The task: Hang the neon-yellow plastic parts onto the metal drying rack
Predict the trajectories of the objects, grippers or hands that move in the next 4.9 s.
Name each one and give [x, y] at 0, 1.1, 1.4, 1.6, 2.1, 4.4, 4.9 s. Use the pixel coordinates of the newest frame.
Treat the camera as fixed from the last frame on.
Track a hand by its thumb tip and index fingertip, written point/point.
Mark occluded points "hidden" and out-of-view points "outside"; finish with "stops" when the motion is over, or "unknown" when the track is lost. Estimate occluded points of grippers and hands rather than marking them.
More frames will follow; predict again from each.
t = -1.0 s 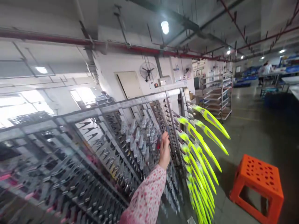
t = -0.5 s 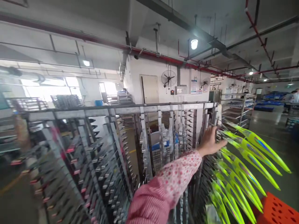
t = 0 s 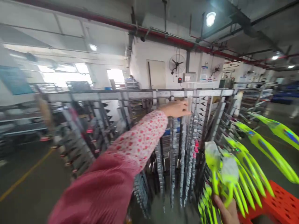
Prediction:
neon-yellow curved plastic part: [229, 179] [248, 164] [251, 166] [257, 169] [252, 160] [249, 150] [249, 150]
neon-yellow curved plastic part: [213, 163] [232, 157] [235, 155] [239, 156] [232, 149] [241, 184] [236, 169]
metal hanging strip with clips: [173, 149] [179, 153] [174, 132] stops
metal hanging strip with clips: [184, 149] [184, 149] [189, 147] [190, 146] [192, 139] stops
left hand: [190, 114]/[186, 116] [185, 106]/[177, 107] [201, 109]/[198, 104] [196, 108]/[196, 104] [217, 107]/[214, 105] [205, 128]/[205, 137] [207, 128]/[206, 133]
right hand: [212, 197]/[212, 191] [242, 183]/[244, 197] [245, 184]/[242, 195] [249, 186]/[244, 193] [245, 177]/[243, 189] [250, 182]/[238, 192] [240, 172]/[231, 189]

